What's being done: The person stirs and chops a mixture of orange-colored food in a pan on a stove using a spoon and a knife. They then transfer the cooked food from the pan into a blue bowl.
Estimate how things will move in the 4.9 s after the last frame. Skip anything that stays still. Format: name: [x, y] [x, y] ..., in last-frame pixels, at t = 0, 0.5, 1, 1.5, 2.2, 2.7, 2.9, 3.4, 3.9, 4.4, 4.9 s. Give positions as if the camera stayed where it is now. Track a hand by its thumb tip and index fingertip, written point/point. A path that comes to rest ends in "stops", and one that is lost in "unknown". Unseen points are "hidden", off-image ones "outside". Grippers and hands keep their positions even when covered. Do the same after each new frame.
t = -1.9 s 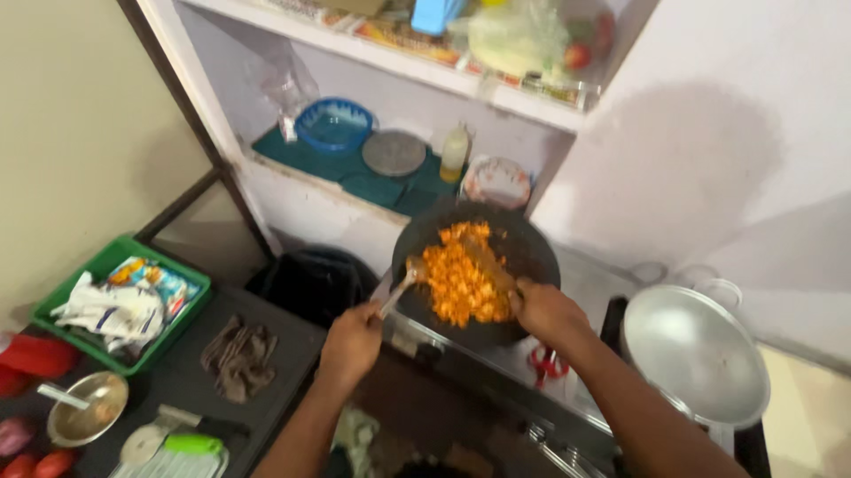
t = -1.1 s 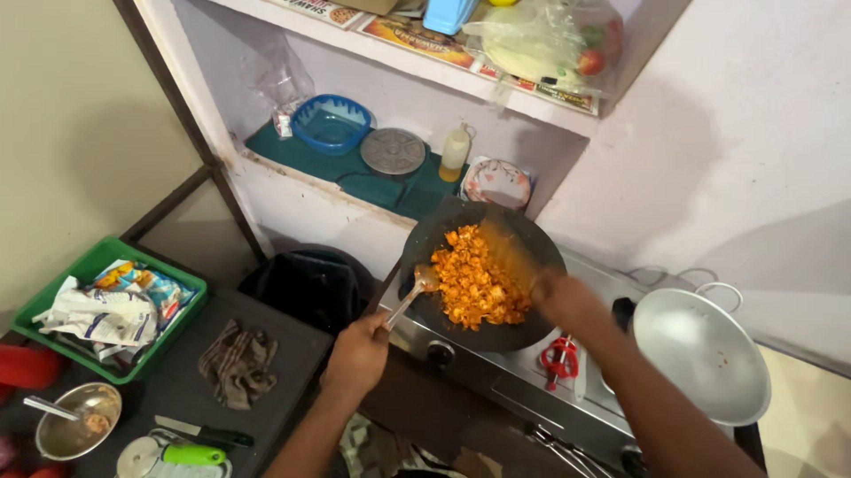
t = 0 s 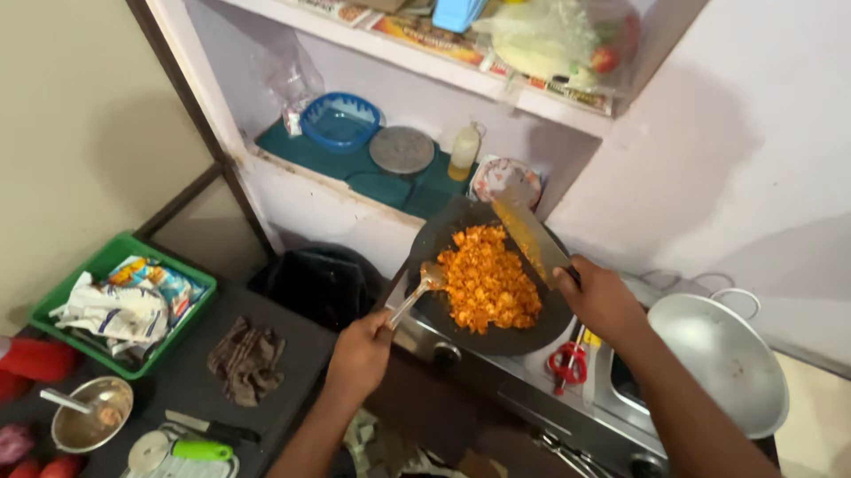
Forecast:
metal spoon: [415, 295] [468, 287] [407, 258] [402, 284] [396, 289] [396, 283] [393, 284] [383, 290] [386, 286] [400, 291] [390, 286]
cleaver with black handle: [537, 246] [520, 278] [516, 301] [507, 311] [540, 232] [510, 265] [508, 254] [493, 256] [541, 277] [527, 303] [511, 251]
orange chopped food mixture: [487, 280] [487, 280] [486, 271] [485, 269] [480, 266] [471, 261] [472, 259] [461, 271] [475, 269] [476, 264] [459, 255]
left hand: [390, 320]/[396, 311] [418, 320]/[436, 294] [385, 281]/[388, 268] [371, 316]/[374, 304] [369, 313]/[371, 302] [368, 302]/[372, 293] [360, 308]/[367, 305] [352, 305]/[360, 298] [352, 304]/[362, 299] [365, 311]/[372, 300] [357, 302]/[367, 297]
right hand: [555, 271]/[567, 276] [546, 294]/[548, 310] [556, 343]/[550, 322] [539, 343]/[538, 323] [559, 272]/[568, 269] [522, 279]/[535, 276] [518, 290]/[530, 300] [503, 292]/[518, 289] [548, 307]/[555, 315] [521, 318]/[527, 329] [511, 282]/[529, 285]

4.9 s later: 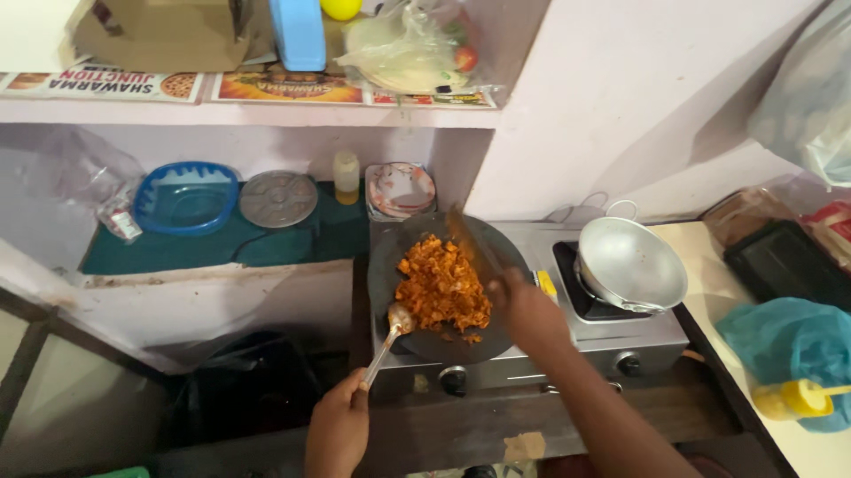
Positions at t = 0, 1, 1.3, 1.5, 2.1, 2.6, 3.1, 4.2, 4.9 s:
metal spoon: [386, 347] [383, 347] [379, 354] [382, 350] [388, 358] [400, 321] [397, 334] [398, 331] [375, 314]
cleaver with black handle: [481, 259] [471, 282] [485, 270] [508, 287] [498, 311] [485, 262] [467, 273] [496, 237] [474, 248]
left hand: [364, 383]/[366, 370] [360, 383]/[361, 372] [358, 387]/[357, 373] [359, 386]/[360, 373] [368, 393]/[369, 378] [382, 360]/[384, 350] [384, 380]/[380, 367] [394, 380]/[384, 365] [359, 353]/[355, 337]
right hand: [498, 287]/[509, 281] [491, 298]/[501, 293] [508, 291]/[516, 287] [524, 312]/[529, 317] [498, 331]/[507, 341] [503, 287]/[511, 284] [500, 283]/[498, 269] [521, 251]/[523, 249] [508, 275]/[515, 272]

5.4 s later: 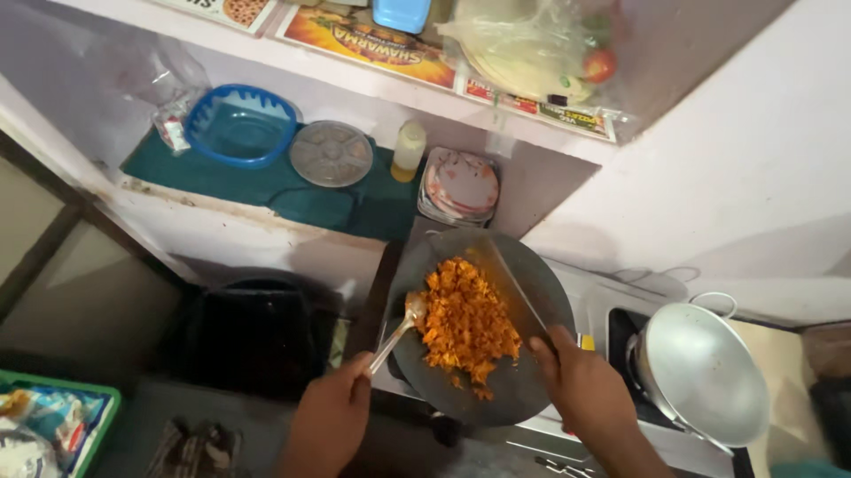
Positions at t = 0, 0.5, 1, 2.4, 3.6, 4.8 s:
metal spoon: [398, 333] [396, 323] [431, 299] [430, 333] [454, 334] [396, 351]
cleaver with black handle: [512, 295] [529, 284] [524, 296] [536, 339] [512, 332] [501, 314]
orange chopped food mixture: [467, 320] [474, 318] [472, 313] [469, 321] [484, 323] [480, 317]
left hand: [368, 371]/[372, 351] [367, 358]/[369, 339] [395, 333]/[403, 314] [402, 381]/[406, 352] [431, 368]/[430, 350] [365, 393]/[372, 387]
right hand: [536, 346]/[549, 347] [553, 322]/[565, 310] [562, 330]/[560, 309] [549, 385]/[562, 372] [530, 370]/[537, 358] [533, 343]/[543, 346]

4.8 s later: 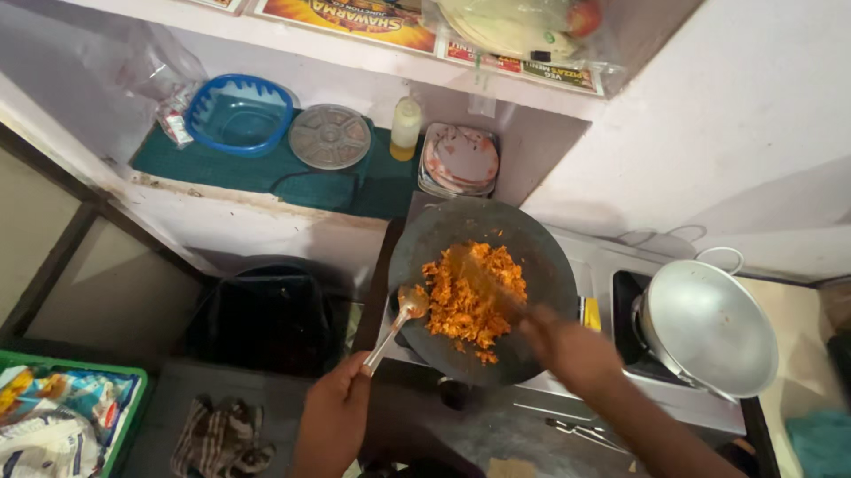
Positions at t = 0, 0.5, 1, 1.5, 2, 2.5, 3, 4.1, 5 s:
metal spoon: [392, 332] [398, 335] [393, 332] [393, 322] [407, 347] [399, 345] [392, 352] [428, 314] [419, 315]
cleaver with black handle: [495, 291] [504, 271] [512, 267] [496, 284] [507, 280] [514, 260] [507, 277] [521, 294] [500, 297]
orange chopped food mixture: [472, 295] [470, 298] [465, 300] [470, 288] [478, 309] [476, 299] [467, 303] [479, 297] [492, 291]
left hand: [363, 373]/[371, 368] [372, 373]/[376, 363] [364, 371]/[369, 360] [363, 365]/[366, 353] [388, 388]/[382, 373] [378, 389]/[374, 374] [370, 396]/[368, 381] [406, 344]/[405, 330] [392, 352]/[394, 342]
right hand: [526, 318]/[538, 320] [532, 300]/[540, 291] [529, 323]/[541, 324] [522, 314]/[536, 310] [529, 302]/[539, 294] [549, 295]/[560, 286] [546, 301]/[552, 289] [555, 330]/[566, 325] [531, 323]/[544, 316]

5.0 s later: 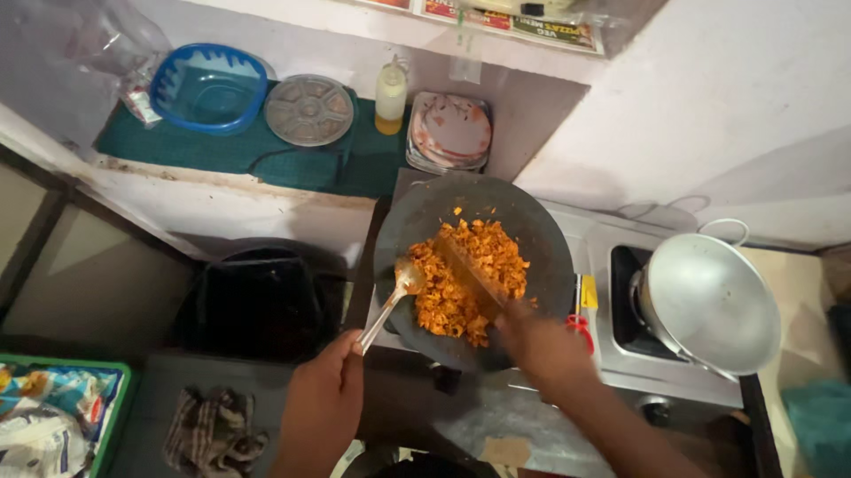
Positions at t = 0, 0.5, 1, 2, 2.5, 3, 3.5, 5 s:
metal spoon: [388, 307] [364, 330] [460, 333] [447, 298] [478, 337] [467, 283] [444, 262] [371, 293]
cleaver with black handle: [476, 284] [452, 294] [517, 287] [516, 303] [510, 297] [538, 311] [536, 304] [510, 305]
orange chopped food mixture: [467, 279] [450, 290] [462, 308] [462, 308] [462, 308] [462, 308] [462, 308] [461, 288]
left hand: [358, 347]/[362, 336] [333, 362]/[337, 346] [417, 389]/[424, 361] [406, 367]/[415, 330] [439, 395]/[434, 376] [424, 352]/[433, 313] [397, 316]/[408, 281] [342, 328]/[351, 321]
right hand: [508, 312]/[523, 303] [480, 318]/[491, 307] [539, 311]/[547, 327] [539, 322]/[565, 355] [551, 352]/[524, 318] [576, 362]/[549, 330] [574, 368]/[553, 326] [550, 364]/[553, 330]

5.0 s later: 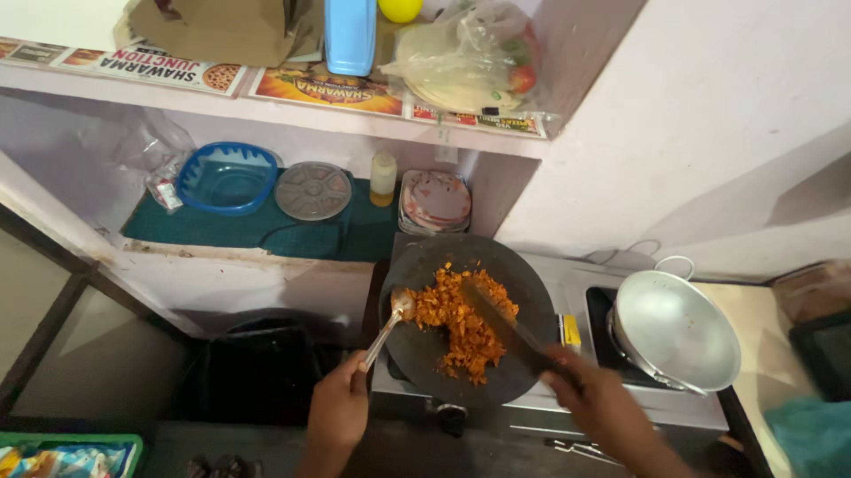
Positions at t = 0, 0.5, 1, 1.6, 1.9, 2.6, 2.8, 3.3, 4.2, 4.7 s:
metal spoon: [386, 332] [423, 339] [433, 336] [431, 337] [427, 339] [418, 335] [409, 335] [406, 345] [448, 352] [447, 319]
cleaver with black handle: [507, 333] [516, 340] [563, 286] [517, 304] [513, 300] [555, 286] [512, 305] [520, 326] [550, 366] [527, 355]
left hand: [362, 364]/[369, 359] [398, 372]/[399, 357] [413, 368]/[413, 354] [409, 367]/[410, 354] [406, 359]/[406, 345] [391, 364]/[394, 348] [381, 368]/[382, 353] [382, 378]/[381, 363] [420, 383]/[433, 380] [425, 342]/[432, 339]
right hand: [546, 381]/[546, 352] [551, 371]/[540, 367] [583, 330]/[585, 323] [527, 329]/[537, 333] [532, 336]/[543, 335] [569, 323]/[575, 323] [526, 339]/[538, 336] [539, 354]/[549, 357] [567, 400]/[571, 388] [549, 379]/[553, 375]

